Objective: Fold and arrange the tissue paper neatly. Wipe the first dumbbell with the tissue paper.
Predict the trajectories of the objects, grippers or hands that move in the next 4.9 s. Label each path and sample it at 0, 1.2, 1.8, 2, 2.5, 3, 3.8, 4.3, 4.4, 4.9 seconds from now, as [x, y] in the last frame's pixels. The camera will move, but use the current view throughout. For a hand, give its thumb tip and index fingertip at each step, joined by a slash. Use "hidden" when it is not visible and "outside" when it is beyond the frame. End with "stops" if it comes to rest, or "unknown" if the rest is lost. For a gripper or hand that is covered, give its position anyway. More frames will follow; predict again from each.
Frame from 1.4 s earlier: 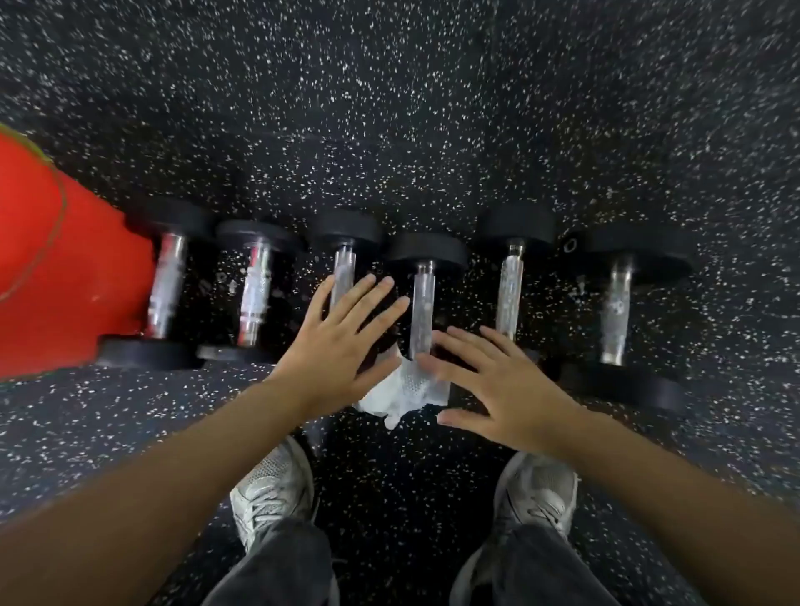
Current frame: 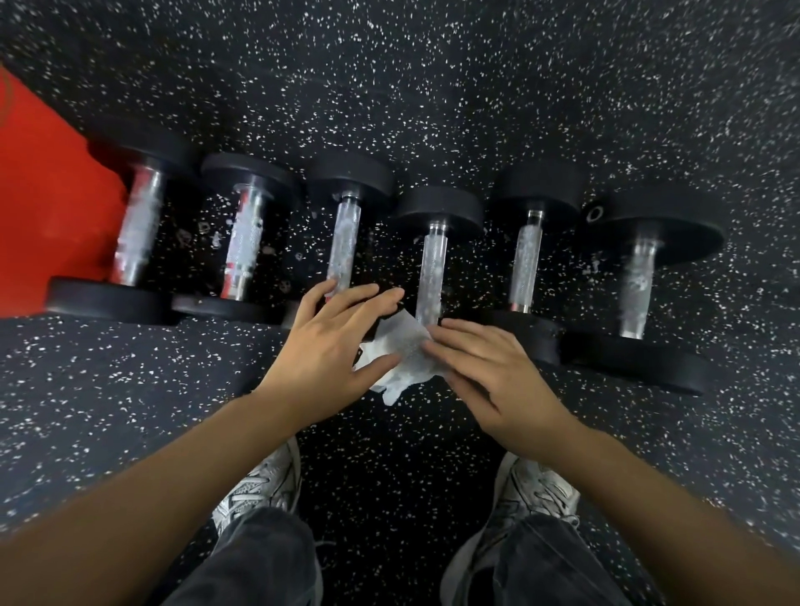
white tissue paper: [400, 356] [420, 296] [383, 273] [369, 259] [253, 250] [156, 257] [139, 211] [128, 257] [146, 234] [138, 256]
left hand: [400, 354]/[393, 293] [403, 284]/[411, 214] [363, 258]/[359, 259] [360, 262]/[359, 254] [240, 242]/[240, 223] [144, 244]/[126, 224] [99, 283]/[59, 246] [100, 288]/[48, 244] [102, 289]/[45, 242] [107, 291]/[47, 243]
right hand: [446, 370]/[425, 339] [443, 297]/[424, 274] [409, 254]/[401, 247] [378, 241]/[366, 225] [273, 236]/[246, 207] [164, 235]/[139, 226] [143, 193]/[118, 176] [124, 254]/[107, 243] [149, 216]/[117, 195] [135, 250]/[105, 235]

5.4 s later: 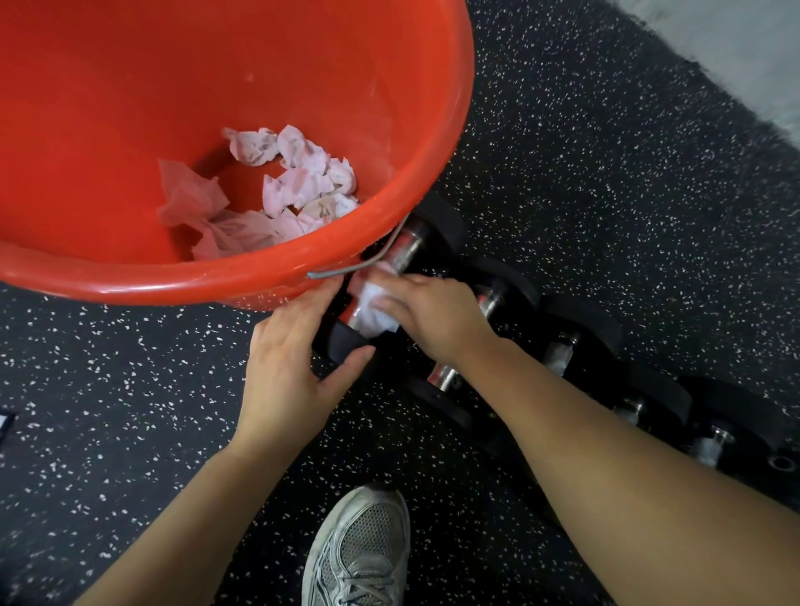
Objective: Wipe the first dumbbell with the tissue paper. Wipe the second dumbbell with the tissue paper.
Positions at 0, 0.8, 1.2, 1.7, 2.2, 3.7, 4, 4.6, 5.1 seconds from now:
white tissue paper: [376, 307] [363, 307] [377, 299] [383, 290] [465, 296] [474, 317] [438, 367] [443, 362] [457, 352]
left hand: [367, 349]/[337, 279] [367, 350]/[337, 280] [366, 349]/[337, 279] [366, 349]/[339, 279] [414, 366]/[396, 289] [463, 404]/[409, 309] stops
right hand: [376, 294]/[362, 260] [366, 309]/[346, 284] [382, 299]/[364, 261] [388, 279]/[373, 245] [472, 302]/[467, 267] [479, 325]/[469, 291] [452, 381]/[423, 353] [450, 376]/[428, 347] [480, 369]/[466, 345]

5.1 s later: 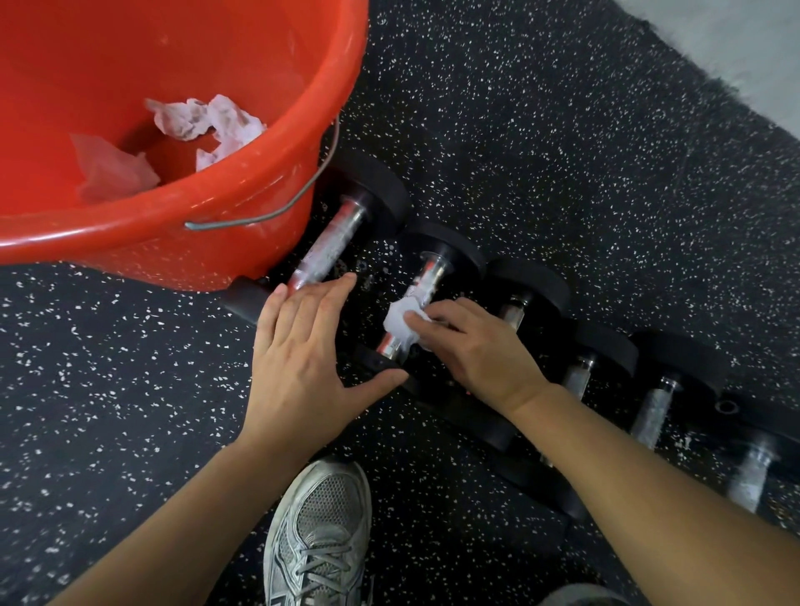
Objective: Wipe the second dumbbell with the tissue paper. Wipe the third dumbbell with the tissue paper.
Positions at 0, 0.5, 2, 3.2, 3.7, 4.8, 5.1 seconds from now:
white tissue paper: [406, 320] [398, 325] [477, 297] [509, 318] [489, 349] [491, 344] [479, 357]
left hand: [404, 367]/[345, 279] [403, 368]/[345, 281] [440, 377]/[397, 292] [490, 406]/[444, 327] stops
right hand: [431, 336]/[415, 312] [412, 325]/[401, 308] [486, 296]/[482, 273] [527, 328]/[515, 309] [515, 363]/[499, 341] [518, 357]/[501, 335] [508, 377]/[485, 357]

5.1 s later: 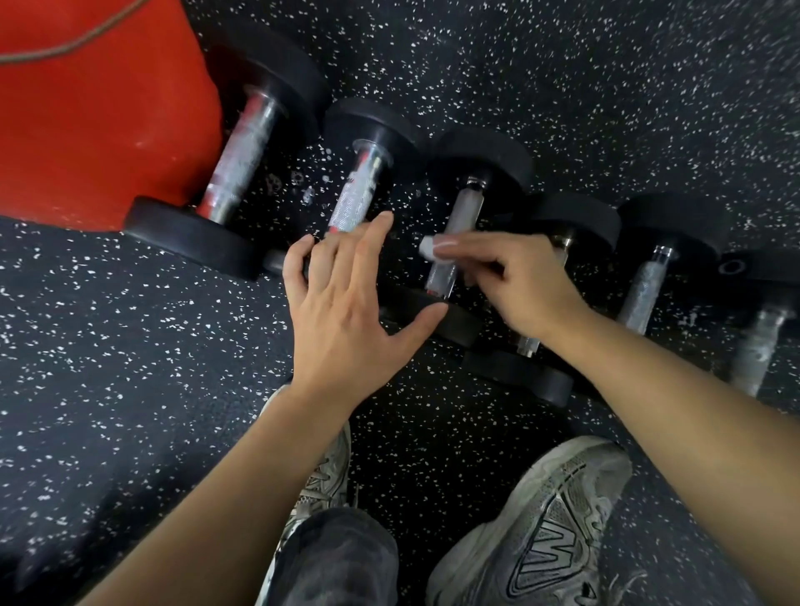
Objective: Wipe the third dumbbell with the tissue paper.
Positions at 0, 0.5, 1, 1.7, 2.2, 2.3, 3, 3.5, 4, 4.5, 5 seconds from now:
white tissue paper: [432, 250] [438, 229] [444, 218] [569, 252] [508, 343] [519, 325] [533, 268] [550, 255] [553, 251] [537, 292] [534, 309]
left hand: [439, 296]/[376, 217] [439, 296]/[376, 218] [440, 297]/[376, 216] [545, 367]/[496, 248] [551, 372]/[496, 248] [552, 372]/[497, 249] [551, 373]/[499, 251] [553, 371]/[498, 253] stops
right hand: [468, 268]/[438, 249] [471, 245]/[448, 229] [474, 232]/[450, 217] [598, 263]/[578, 244] [549, 354]/[508, 340] [553, 327]/[520, 307] [564, 275]/[540, 256] [578, 259]/[561, 239] [578, 261]/[562, 239] [558, 301]/[540, 281] [559, 329]/[545, 292]

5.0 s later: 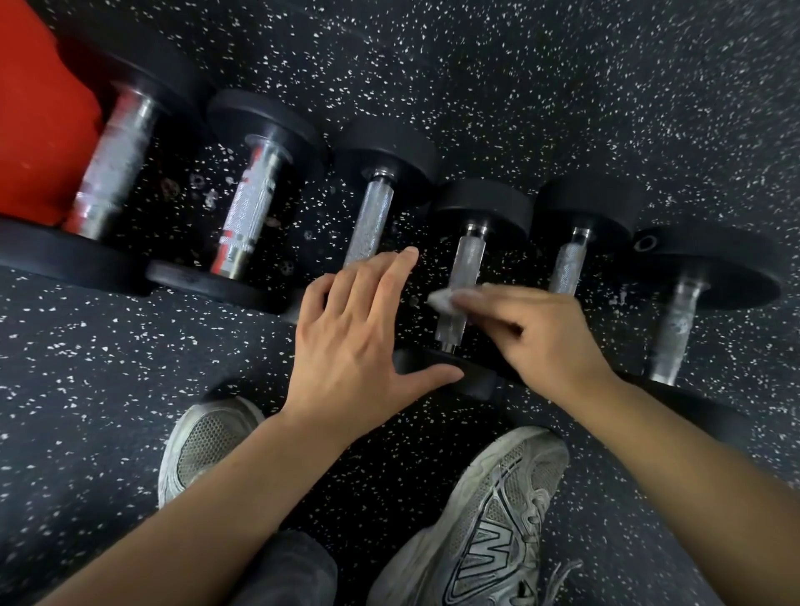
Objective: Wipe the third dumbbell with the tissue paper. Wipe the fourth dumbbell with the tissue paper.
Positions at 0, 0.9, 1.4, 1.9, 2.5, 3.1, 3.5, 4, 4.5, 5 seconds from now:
white tissue paper: [446, 301] [547, 294] [643, 277] [585, 272] [580, 252] [566, 276] [569, 268] [587, 246] stops
left hand: [462, 365]/[400, 251] [451, 364]/[427, 237] [609, 368]/[622, 203] [600, 366]/[550, 249] [597, 369]/[534, 251] [594, 367]/[529, 257] [587, 367]/[526, 263] stops
right hand: [475, 319]/[453, 283] [558, 312]/[545, 271] [654, 302]/[649, 279] [594, 268]/[589, 254] [592, 262]/[575, 235] [586, 279]/[564, 259] [590, 277]/[570, 254] [607, 256]/[589, 231] [603, 257]/[585, 233] [601, 263]/[583, 236]

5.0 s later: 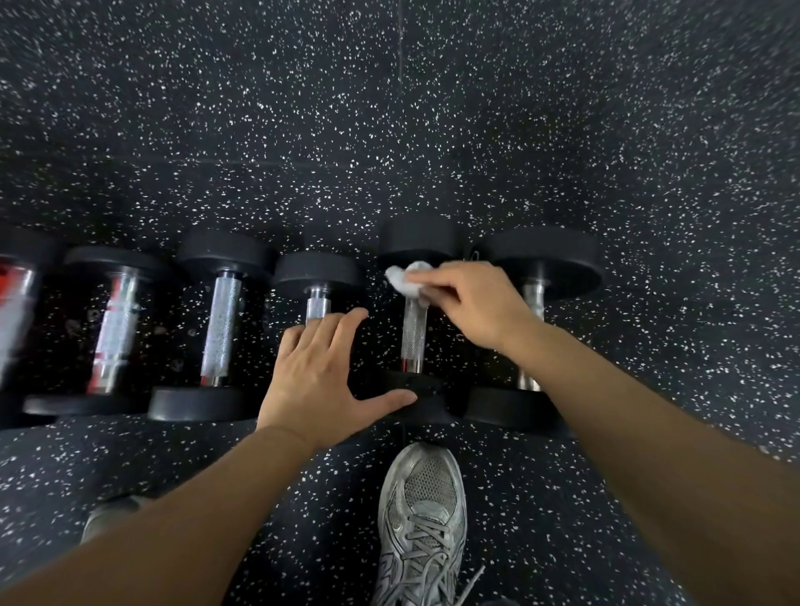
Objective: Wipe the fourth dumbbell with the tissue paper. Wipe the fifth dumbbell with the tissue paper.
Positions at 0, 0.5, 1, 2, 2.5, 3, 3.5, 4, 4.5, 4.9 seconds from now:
white tissue paper: [406, 279] [403, 279] [393, 299] [396, 356] [539, 288] [526, 311] [555, 301] [594, 304] [622, 310] [634, 384]
large black dumbbell with white ring mark: [531, 331] [531, 331] [531, 331] [531, 331] [531, 331] [538, 338] [568, 341] [603, 346] [636, 349] [652, 346]
left hand: [412, 388]/[359, 312] [411, 389]/[360, 314] [413, 390]/[358, 312] [413, 391]/[361, 313] [481, 413]/[441, 316] [554, 417]/[494, 308] [634, 415]/[559, 305] [636, 420]/[570, 320] [676, 422]/[602, 320] [705, 425]/[631, 320]
right hand: [423, 289]/[403, 271] [419, 287]/[401, 271] [407, 307]/[388, 292] [412, 364]/[393, 360] [566, 301]/[546, 280] [547, 323]/[525, 309] [569, 310]/[551, 295] [613, 315]/[592, 299] [644, 322]/[621, 304] [654, 383]/[628, 377]

